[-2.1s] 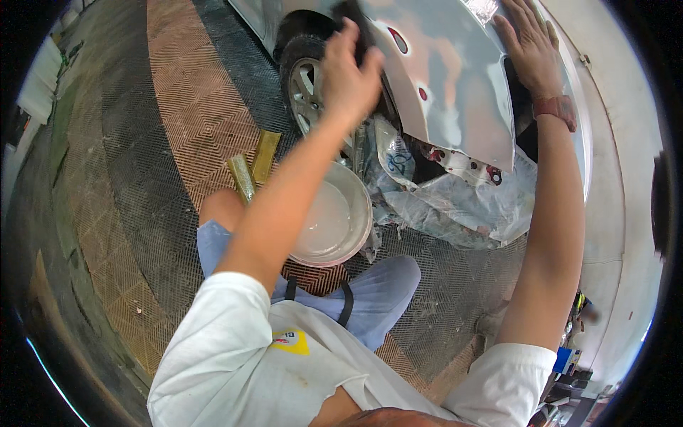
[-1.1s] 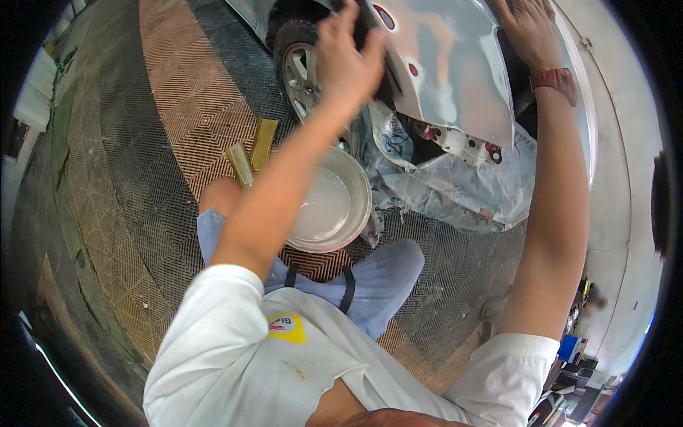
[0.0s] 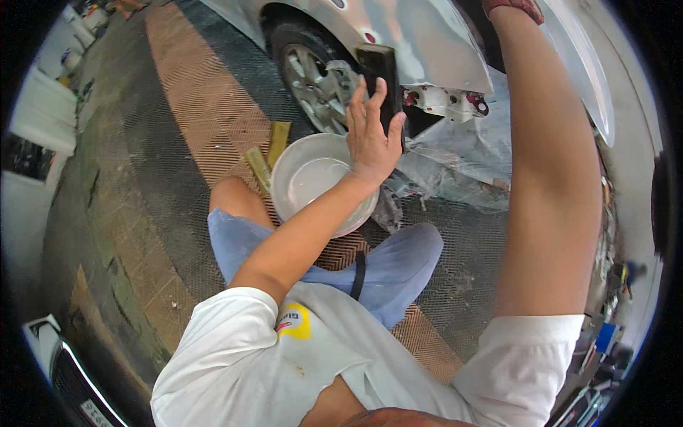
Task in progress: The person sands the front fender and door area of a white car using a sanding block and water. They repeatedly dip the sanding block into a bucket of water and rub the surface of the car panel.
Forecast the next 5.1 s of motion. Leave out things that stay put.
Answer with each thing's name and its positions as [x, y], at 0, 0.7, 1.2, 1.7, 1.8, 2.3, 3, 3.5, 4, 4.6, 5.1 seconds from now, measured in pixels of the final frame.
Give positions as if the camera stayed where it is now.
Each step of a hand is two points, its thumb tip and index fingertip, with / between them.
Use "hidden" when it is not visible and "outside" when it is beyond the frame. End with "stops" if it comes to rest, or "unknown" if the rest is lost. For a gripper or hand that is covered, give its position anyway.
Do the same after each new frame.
black sanding block: [382, 91] [271, 166] [272, 146] [305, 148] [307, 152] [307, 161] [201, 111] [198, 115] [207, 113] [276, 136] [287, 141]
flat yellow sandpaper sheet: [279, 143] [279, 143] [279, 143] [279, 143] [279, 143] [279, 143] [279, 135] [279, 151] [253, 125] [340, 185] hidden
curled yellow sandpaper sheet: [259, 170] [259, 170] [259, 170] [259, 170] [259, 170] [259, 170] [259, 170] [266, 157] [240, 127] hidden hidden
left hand: [401, 118]/[374, 80] [267, 165]/[245, 144] [266, 131]/[260, 127] [307, 138]/[313, 147] [311, 140]/[317, 152] [306, 146]/[316, 158] [190, 105]/[200, 109] [185, 108]/[198, 111] [193, 105]/[206, 110] [276, 123]/[283, 132] [286, 126]/[296, 139]
right hand: outside [316, 192]/[321, 189] [303, 38]/[305, 41] [357, 26]/outside [343, 24]/outside [285, 8]/outside [272, 146]/[281, 147] [281, 163]/[291, 157] [259, 134]/[269, 129] [305, 188]/[308, 187] [320, 135]/[311, 146]

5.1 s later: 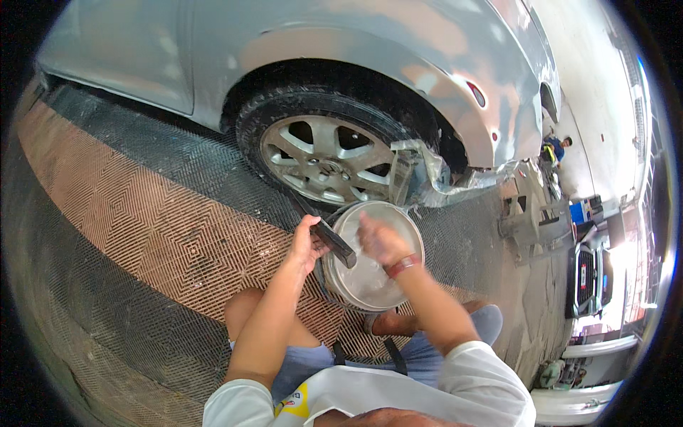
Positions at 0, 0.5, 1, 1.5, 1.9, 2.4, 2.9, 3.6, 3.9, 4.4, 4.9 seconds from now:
black sanding block: [323, 232] [298, 233] [251, 229] [253, 224] [237, 223] [200, 250] [213, 316] outside outside outside hidden
white plastic bucket: [374, 256] [374, 256] [374, 256] [374, 256] [326, 239] [312, 244] [312, 244] [309, 243] [247, 227] [90, 179] [76, 141]
left hand: [318, 218]/[325, 224] [288, 219]/[300, 226] [233, 219]/[246, 223] [238, 214]/[252, 214] [221, 220]/[231, 221] [173, 255]/[183, 240] [198, 325]/[187, 310] outside outside unknown
right hand: [366, 211]/[365, 227] [498, 64]/[509, 20] outside [275, 166]/[269, 127] [370, 230]/[367, 232] [308, 198]/[311, 176] [258, 218]/[261, 212] [310, 258]/[337, 271] [259, 235]/[289, 249] [113, 182]/[139, 170] [89, 149]/[100, 140]

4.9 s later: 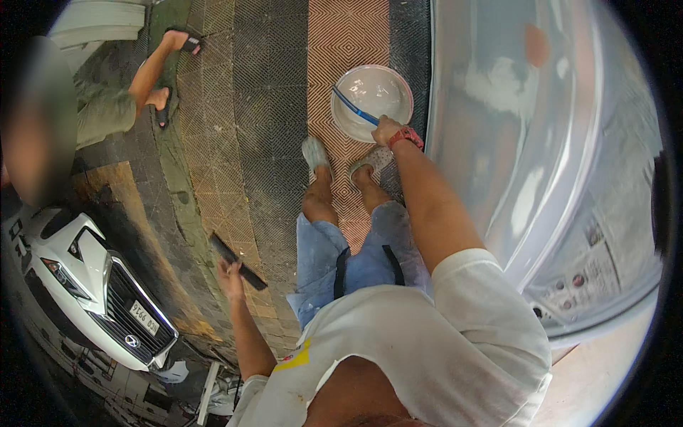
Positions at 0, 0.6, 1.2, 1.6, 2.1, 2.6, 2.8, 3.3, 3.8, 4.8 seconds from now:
black sanding block: [238, 262] [350, 133] [343, 110] [485, 57] [515, 51] [517, 64] [519, 65] [530, 82] [529, 105] [511, 53]
white plastic bucket: [371, 104] [380, 89] stops
left hand: [235, 261]/[221, 257] [339, 127]/[354, 124] [341, 101]/[340, 98] [497, 62]/[472, 31] [528, 51]/[508, 13] [530, 58]/[514, 22] [532, 59]/[518, 23] [541, 72]/[532, 38] [541, 85]/[534, 49] [523, 43]/[511, 14]
right hand: [371, 134]/[383, 125] [386, 105]/[386, 108] [374, 74]/[372, 87] [515, 53]/[507, 33] [556, 19]/outside stops

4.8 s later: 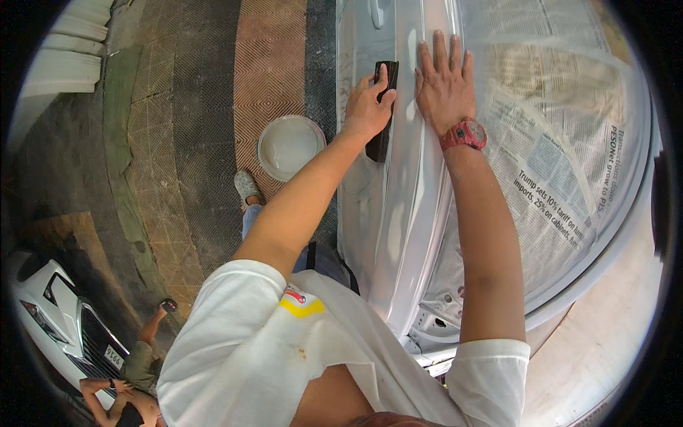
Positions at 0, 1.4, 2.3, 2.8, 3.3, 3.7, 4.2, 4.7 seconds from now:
black sanding block: [382, 111] [383, 122] [376, 105] [383, 147] [381, 133] [379, 113] [374, 97] [377, 134]
left hand: [393, 99]/[385, 73] [396, 113]/[389, 79] [387, 94]/[378, 68] [391, 124]/[384, 97] [392, 113]/[384, 86] [391, 96]/[381, 71] [388, 83]/[378, 58] [390, 122]/[380, 94]

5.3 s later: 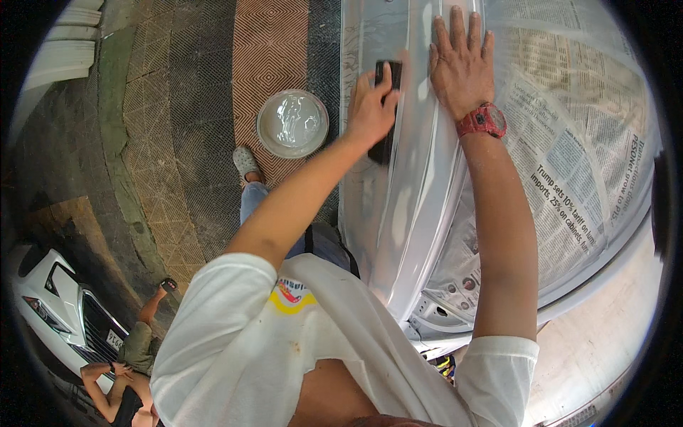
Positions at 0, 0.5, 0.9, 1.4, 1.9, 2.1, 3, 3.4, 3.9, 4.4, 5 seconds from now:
black sanding block: [385, 112] [383, 85] [381, 77] [228, 160] [181, 284] [183, 275] [141, 217] [243, 130] [265, 140] [250, 144] [379, 103]
left hand: [398, 95]/[389, 67] [395, 70]/[386, 42] [397, 65]/[388, 37] [238, 153]/[232, 125] [181, 278]/[168, 270] [175, 264]/[162, 251] [131, 201]/[113, 188] [222, 106]/[213, 107] [267, 149]/[261, 144] [251, 130]/[254, 131] [392, 93]/[374, 63]
right hand: [437, 44]/[441, 17] [434, 42]/[437, 14] [434, 46]/[438, 18] [410, 60]/[421, 36] unknown

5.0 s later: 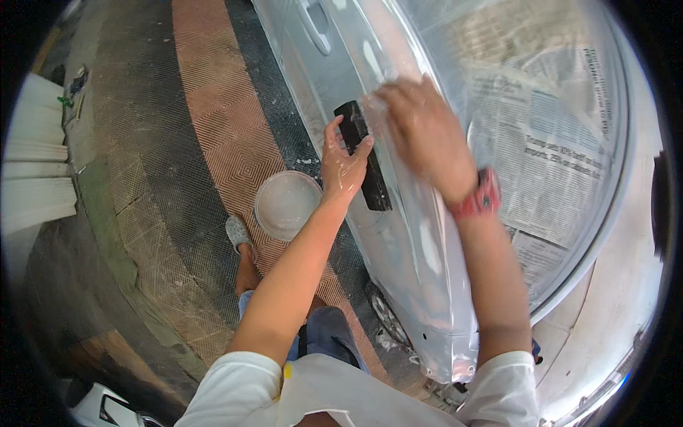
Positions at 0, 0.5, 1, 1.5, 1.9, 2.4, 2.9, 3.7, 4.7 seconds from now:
black sanding block: [363, 156] [368, 149] [357, 136] [358, 138] [361, 149] [378, 169] [359, 132] [357, 135] [371, 147]
left hand: [370, 141]/[341, 120] [377, 138]/[351, 114] [359, 115]/[338, 96] [367, 121]/[345, 103] [371, 134]/[346, 117] [381, 146]/[359, 126] [353, 113]/[329, 94] [364, 118]/[331, 109] [377, 129]/[345, 117]
right hand: [390, 120]/[381, 96] [380, 100]/[376, 68] stops

